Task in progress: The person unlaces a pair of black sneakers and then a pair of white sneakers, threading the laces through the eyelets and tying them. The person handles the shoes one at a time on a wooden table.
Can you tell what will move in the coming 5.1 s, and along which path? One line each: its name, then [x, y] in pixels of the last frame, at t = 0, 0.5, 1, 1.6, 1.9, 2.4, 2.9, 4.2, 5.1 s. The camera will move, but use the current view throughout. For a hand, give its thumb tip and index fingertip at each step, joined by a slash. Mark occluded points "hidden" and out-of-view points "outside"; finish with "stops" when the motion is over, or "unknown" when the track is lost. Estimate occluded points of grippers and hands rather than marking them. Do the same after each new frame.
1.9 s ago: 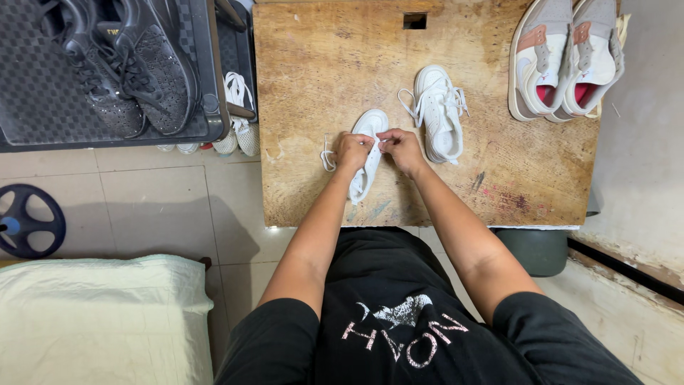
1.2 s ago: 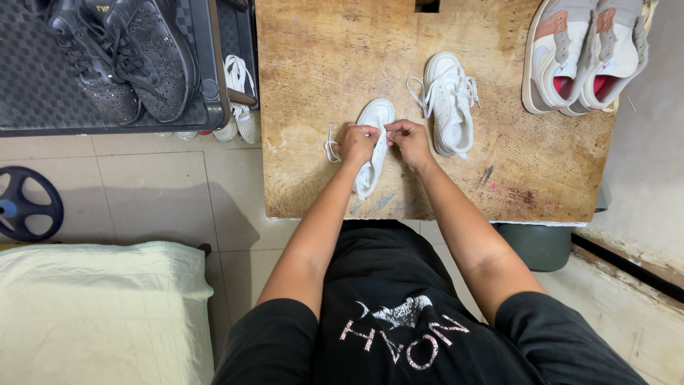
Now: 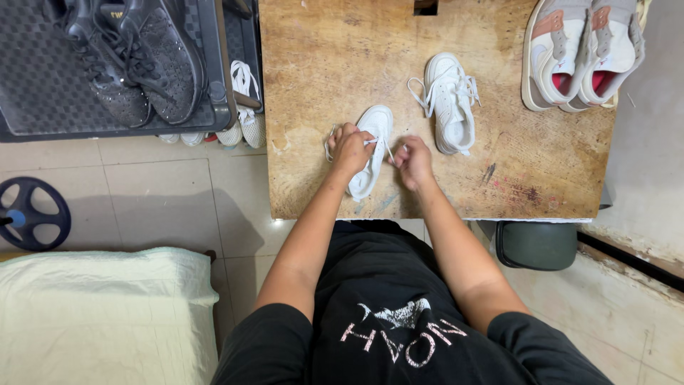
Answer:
white shoelace: [379, 143] [390, 145] [382, 142] [385, 143] [391, 156] [396, 158] [407, 139] [394, 150] [392, 148]
left hand: [374, 144]/[373, 138] [369, 145]/[369, 139] [367, 145]/[366, 139] [372, 124]/[361, 140] [374, 124]/[356, 142] [380, 142]/[362, 126] [366, 137]/[362, 135] [371, 136]/[368, 136] [376, 142]/[371, 137]
right hand: [399, 137]/[399, 138] [411, 127]/[413, 130] [411, 133]/[403, 137] [380, 149]/[376, 129] [377, 146]/[376, 135] [384, 140]/[385, 139] [462, 111]/[461, 98] [376, 137]/[375, 131] [386, 135]/[385, 136]

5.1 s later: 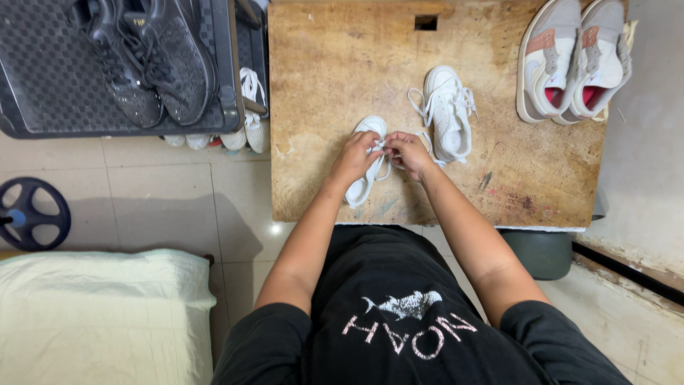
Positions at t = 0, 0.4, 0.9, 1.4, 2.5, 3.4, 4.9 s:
white shoelace: [393, 155] [395, 157] [394, 160] [391, 158] [372, 145] [376, 151] [397, 148]
left hand: [379, 149]/[374, 144] [374, 149]/[373, 142] [377, 167]/[374, 161] [366, 147]/[361, 135] [328, 115]/[333, 112] [324, 119]/[323, 112] [349, 151]/[344, 149]
right hand: [388, 143]/[387, 144] [382, 144]/[380, 145] [383, 146]/[381, 148] [381, 146]/[379, 143] [367, 149]/[362, 140] [352, 124]/[349, 130] [357, 152]/[357, 150]

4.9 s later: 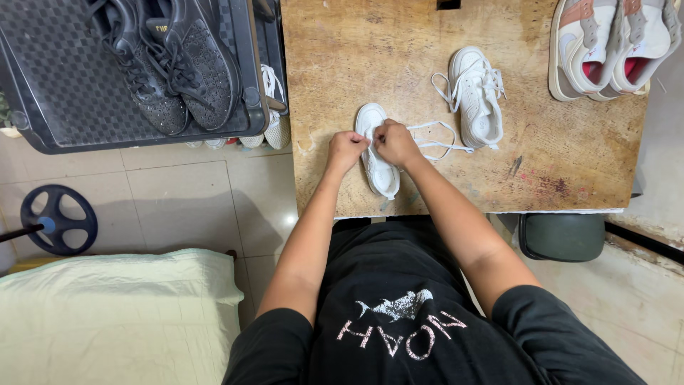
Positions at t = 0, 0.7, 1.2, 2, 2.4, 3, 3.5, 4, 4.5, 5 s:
small white sneaker: [377, 151] [373, 149] [371, 148] [370, 148] [370, 147] [371, 145] [374, 149] [387, 132] [396, 118] [397, 139]
white shoelace: [419, 137] [416, 138] [415, 137] [411, 135] [410, 135] [413, 132] [417, 137] [427, 123] [415, 116] [417, 128]
left hand: [368, 142]/[363, 140] [367, 140]/[361, 137] [365, 140]/[360, 139] [365, 141]/[356, 133] [361, 142]/[358, 135] [361, 138]/[359, 131] [371, 142]/[362, 133] [386, 129]/[389, 122] [394, 119]/[396, 107] [385, 129]/[383, 127]
right hand: [377, 143]/[377, 141] [373, 136]/[373, 137] [369, 137]/[372, 138] [369, 136]/[370, 135] [369, 137]/[371, 138] [368, 134]/[369, 133] [380, 136]/[374, 135] [401, 131]/[395, 128] [406, 118]/[400, 115] [406, 136]/[416, 116]

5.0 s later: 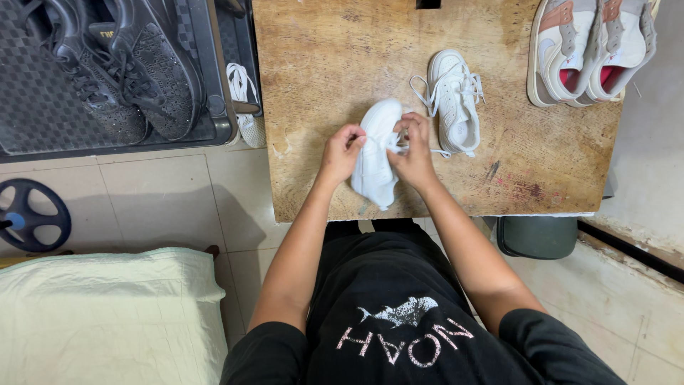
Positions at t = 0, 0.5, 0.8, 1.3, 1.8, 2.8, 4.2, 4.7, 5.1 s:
small white sneaker: [376, 152] [362, 144] [353, 145] [362, 151] [389, 145] [384, 148] [369, 147] stops
white shoelace: [398, 139] [358, 127] [374, 133] [372, 143] [362, 136] [367, 138] [394, 153] [380, 138] [382, 135]
left hand: [364, 139]/[363, 137] [290, 95]/[289, 95] [331, 115]/[322, 103] [350, 137]/[347, 138] [307, 138]/[303, 144] [327, 135]/[323, 133] [368, 125]/[358, 122] [335, 135]/[334, 133] [320, 113]/[316, 108]
right hand: [386, 148]/[395, 129] [376, 153]/[385, 122] [364, 152]/[370, 121] [367, 154]/[378, 131] [401, 135]/[394, 110] [390, 143]/[398, 120] [366, 168]/[363, 153] [369, 168]/[363, 149] [416, 153]/[414, 147]

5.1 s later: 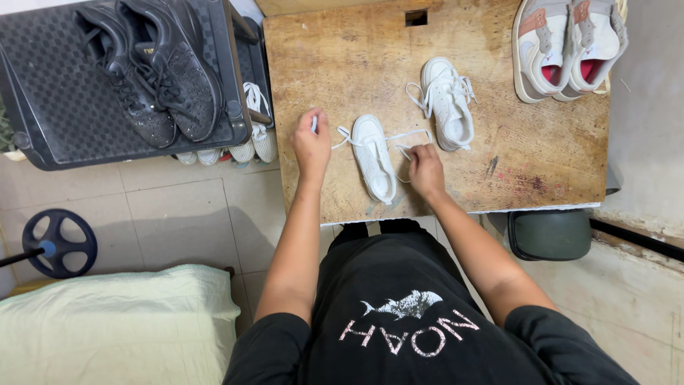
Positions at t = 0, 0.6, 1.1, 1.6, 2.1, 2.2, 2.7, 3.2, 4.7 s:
small white sneaker: [373, 158] [373, 158] [373, 158] [373, 158] [373, 158] [373, 158] [373, 158] [376, 171] [372, 172]
white shoelace: [379, 139] [384, 145] [406, 188] [384, 213] [370, 227] [368, 229] [363, 153] [370, 149] [369, 147]
left hand: [323, 117]/[320, 115] [350, 122]/[346, 104] [353, 101]/[359, 92] [339, 76]/[369, 57] [318, 88]/[339, 55] [314, 84]/[335, 52] [302, 103]/[305, 94] [371, 165]/[368, 166] [375, 160]/[374, 160]
right hand: [412, 156]/[410, 152] [407, 141]/[406, 135] [419, 103]/[416, 94] [424, 52]/[421, 31] [393, 70]/[400, 49] [391, 73]/[394, 58] [415, 150]/[405, 144] [378, 172]/[387, 158] [382, 161]/[382, 159]

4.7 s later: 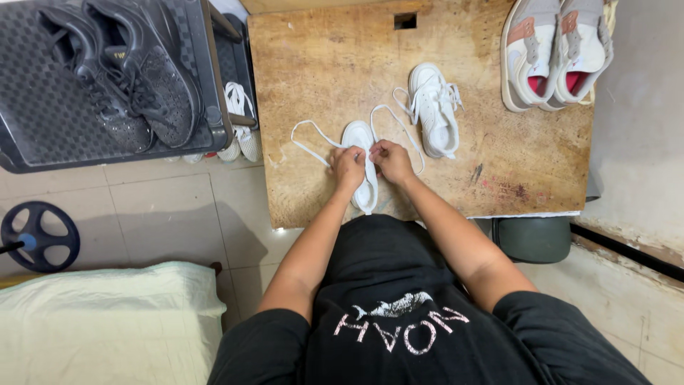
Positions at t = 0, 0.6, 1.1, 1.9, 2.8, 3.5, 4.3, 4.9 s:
white shoelace: [358, 141] [377, 147] [395, 161] [395, 149] stops
left hand: [364, 154]/[363, 154] [363, 166]/[361, 156] [361, 169]/[359, 160] [339, 156]/[341, 140] [362, 156]/[361, 154] [363, 156]/[354, 150] [365, 168]/[353, 143] [358, 167]/[347, 153]
right hand: [371, 156]/[371, 153] [396, 170]/[398, 162] [424, 182]/[424, 178] [388, 157]/[385, 151] [375, 159]/[376, 155] [372, 160]/[376, 156] [378, 156]/[377, 159] [372, 154]/[374, 151]

